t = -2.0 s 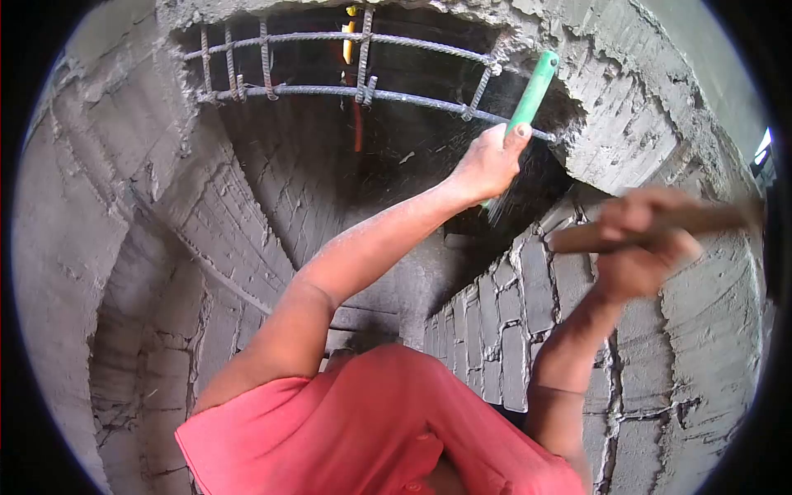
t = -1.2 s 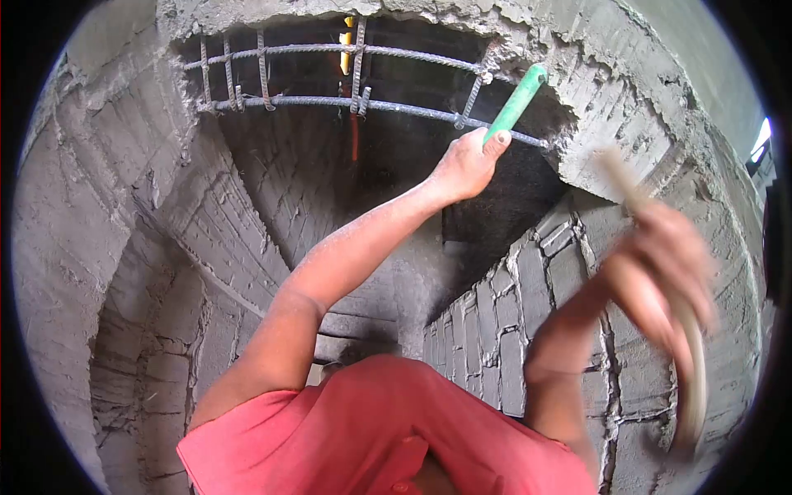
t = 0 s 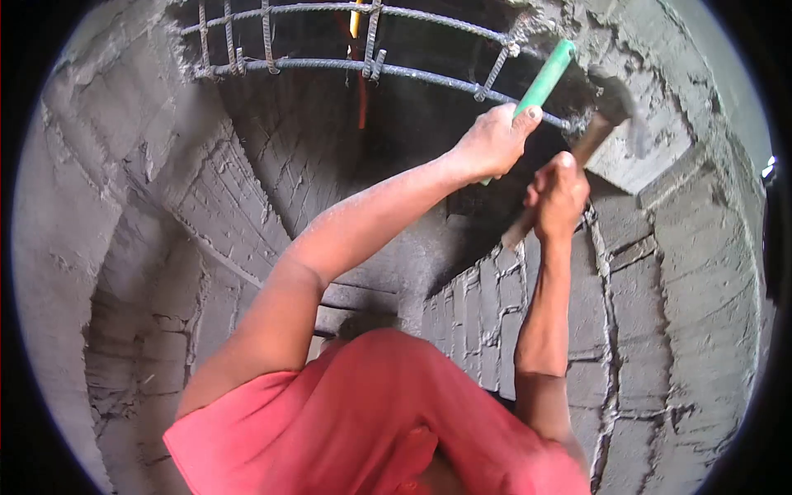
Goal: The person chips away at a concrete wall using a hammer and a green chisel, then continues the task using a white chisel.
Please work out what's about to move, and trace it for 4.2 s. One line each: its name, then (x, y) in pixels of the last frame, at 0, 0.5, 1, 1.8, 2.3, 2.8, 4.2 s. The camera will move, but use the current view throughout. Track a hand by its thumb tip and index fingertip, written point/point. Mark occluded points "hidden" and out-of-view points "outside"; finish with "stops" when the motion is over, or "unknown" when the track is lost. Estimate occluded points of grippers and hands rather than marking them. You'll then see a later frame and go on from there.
green-handled chisel: (538, 93) (542, 89) (541, 84) (533, 84) (547, 93) (552, 128) (548, 100)
claw hammer with wooden handle: (583, 150) (594, 180) (725, 316) (587, 158) (590, 301) (570, 274) (652, 278)
left hand: (541, 102)/(519, 127) (540, 108)/(521, 135) (534, 99)/(519, 132) (534, 101)/(508, 122) (558, 129)/(540, 139) (544, 155)/(514, 151) (527, 123)/(503, 114)
right hand: (591, 158)/(568, 161) (642, 217)/(626, 205) (722, 314)/(720, 274) (573, 171)/(549, 181) (572, 310)/(550, 293) (558, 291)/(541, 272) (657, 302)/(656, 241)

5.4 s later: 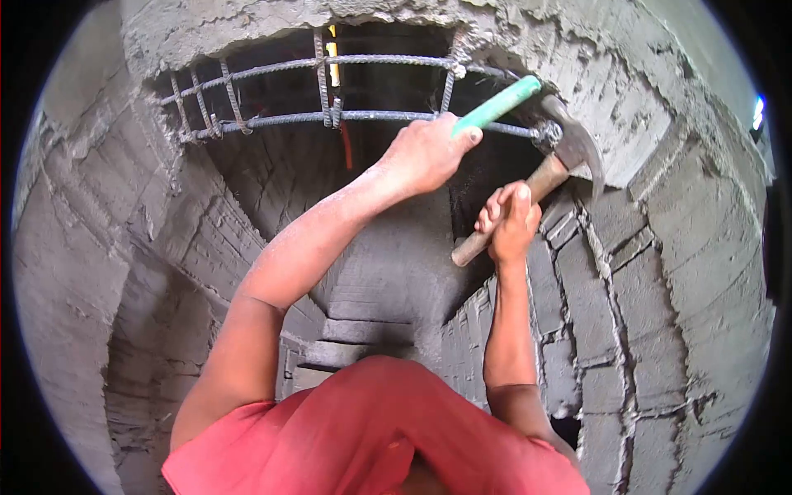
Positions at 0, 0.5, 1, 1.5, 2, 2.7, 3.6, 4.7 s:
green-handled chisel: (494, 109) (507, 123) (482, 135) (478, 102) (472, 100) (472, 101) (475, 94) (465, 97)
claw hammer with wooden handle: (542, 182) (567, 319) (582, 335) (680, 358) (559, 246) (656, 319) (594, 224) (679, 262)
left hand: (478, 130)/(457, 131) (505, 150)/(490, 158) (469, 163)/(449, 161) (473, 134)/(455, 139) (457, 130)/(437, 135) (460, 132)/(438, 135) (459, 122)/(428, 130) (452, 129)/(425, 136)
right hand: (528, 184)/(508, 197) (560, 337)/(530, 321) (574, 352)/(547, 321) (673, 438)/(707, 350) (552, 262)/(519, 225) (650, 406)/(664, 308) (610, 229)/(576, 202) (717, 314)/(699, 265)

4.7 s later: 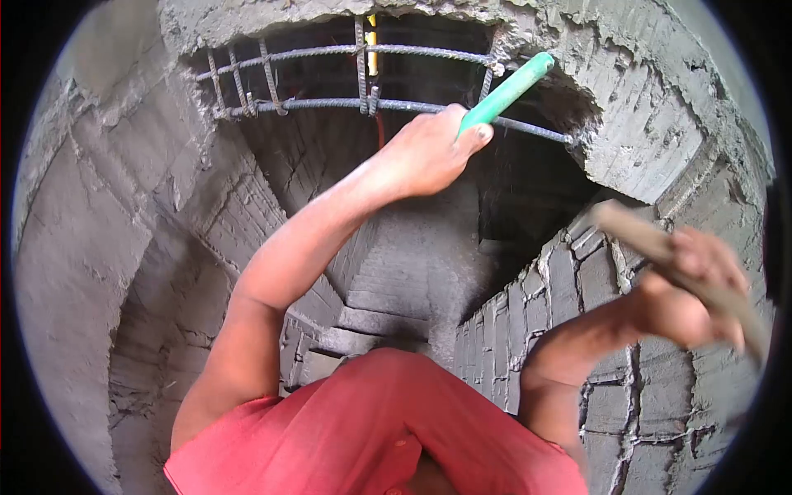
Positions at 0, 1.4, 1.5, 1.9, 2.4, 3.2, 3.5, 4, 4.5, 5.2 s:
green-handled chisel: (502, 95) (499, 111) (508, 111) (531, 156) (495, 106) (488, 102) (484, 97) (485, 97) (489, 94) (496, 97)
claw hammer with wooden handle: (699, 282) (560, 335) (533, 332) (555, 337) (553, 311) (537, 281) (509, 215) (490, 383) (463, 376) (514, 128)
left hand: (488, 125)/(461, 130) (501, 151)/(480, 146) (516, 155)/(491, 149) (505, 194)/(483, 178) (486, 143)/(473, 142) (471, 136)/(470, 145) (469, 129)/(465, 141) (470, 131)/(469, 148) stops
right hand: (729, 341)/(718, 287) (535, 312)/(529, 304) (508, 321)/(509, 321) (526, 320)/(527, 326) (553, 324)/(538, 295) (501, 353)/(535, 249) (479, 220)/(496, 174) outside/(485, 253) (410, 484)/(494, 186) (514, 165)/(504, 172)

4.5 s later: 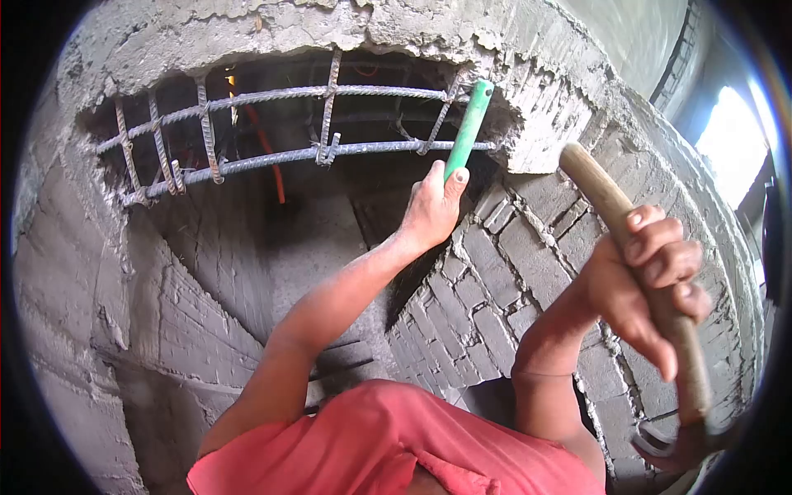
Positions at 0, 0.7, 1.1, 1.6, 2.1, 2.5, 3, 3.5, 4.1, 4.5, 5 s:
green-handled chisel: (468, 132) (465, 132) (457, 135) (459, 161) (477, 134) (477, 134) (477, 126) (482, 130) stops
claw hammer with wooden handle: (662, 303) (516, 168) (576, 295) (532, 265) (580, 251) (538, 207) (553, 209) (580, 236) (518, 176) (623, 262) (662, 275)
left hand: (466, 168)/(447, 182) (456, 163)/(439, 179) (467, 167)/(449, 178) (453, 193)/(429, 188) (473, 163)/(439, 160) (475, 155)/(442, 160) (470, 153)/(440, 158) (477, 156)/(445, 165) (478, 155)/(447, 161) (485, 154)/(453, 165) (485, 154)/(451, 166)
right hand: (658, 351)/(645, 249) (531, 199)/(505, 201) (581, 312)/(551, 267) (529, 276)/(505, 264) (588, 266)/(553, 244) (527, 198)/(505, 199) (537, 210)/(509, 195) (597, 249)/(574, 217) (521, 180)/(492, 189) (622, 309)/(620, 249) (647, 329)/(665, 275)

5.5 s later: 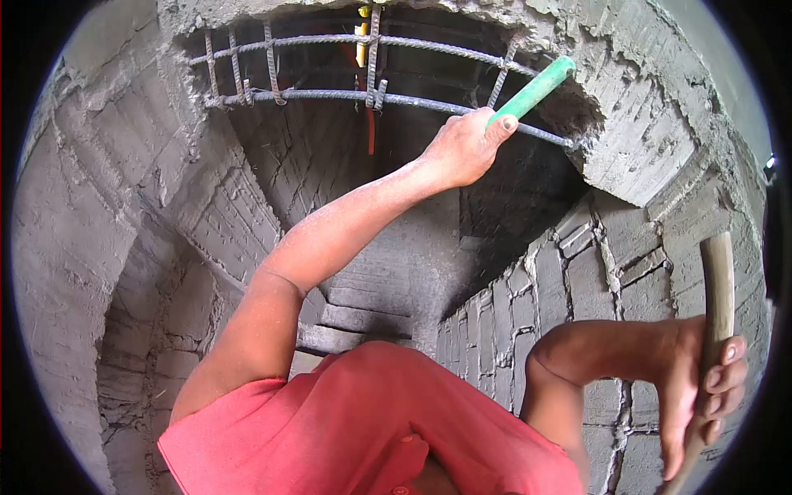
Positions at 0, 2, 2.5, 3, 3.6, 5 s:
green-handled chisel: (527, 97) (522, 92) (512, 95) (507, 96) (537, 107) (533, 83)
claw hammer with wooden handle: (712, 377) (620, 201) (567, 162) (545, 152) (562, 240) (578, 166)
left hand: (513, 116)/(488, 133) (509, 112)/(479, 129) (500, 115)/(476, 120) (500, 125)/(476, 128) (522, 142)/(501, 141) (518, 110)/(495, 122)
right hand: (668, 463)/(705, 400) (579, 192)/(586, 194) (524, 174)/(530, 184) (522, 164)/(527, 175) (536, 253)/(541, 246) (558, 166)/(548, 176)

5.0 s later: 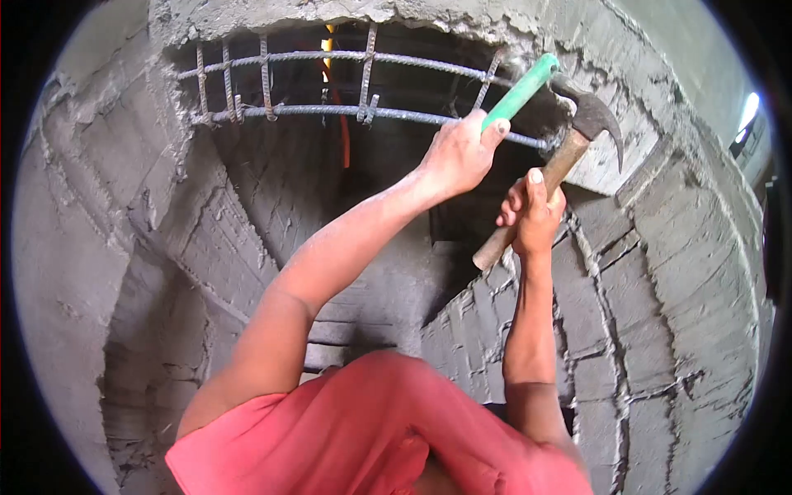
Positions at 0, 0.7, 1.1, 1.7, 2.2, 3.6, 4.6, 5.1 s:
green-handled chisel: (517, 97) (514, 98) (511, 99) (518, 96) (512, 97) (504, 96) (499, 96) (486, 101)
claw hammer with wooden handle: (559, 166) (635, 221) (555, 158) (575, 175) (550, 160) (675, 289) (620, 230) (528, 156)
left hand: (506, 121)/(483, 132) (503, 119)/(480, 133) (504, 114)/(481, 128) (508, 119)/(487, 133) (505, 115)/(481, 128) (492, 120)/(464, 133) (486, 121)/(461, 135) (466, 115)/(439, 124)
right hand: (543, 168)/(533, 176) (642, 245)/(609, 201) (550, 160)/(530, 177) (578, 184)/(548, 179) (551, 163)/(530, 173) (688, 348)/(687, 288) (632, 237)/(602, 214) (525, 169)/(498, 178)

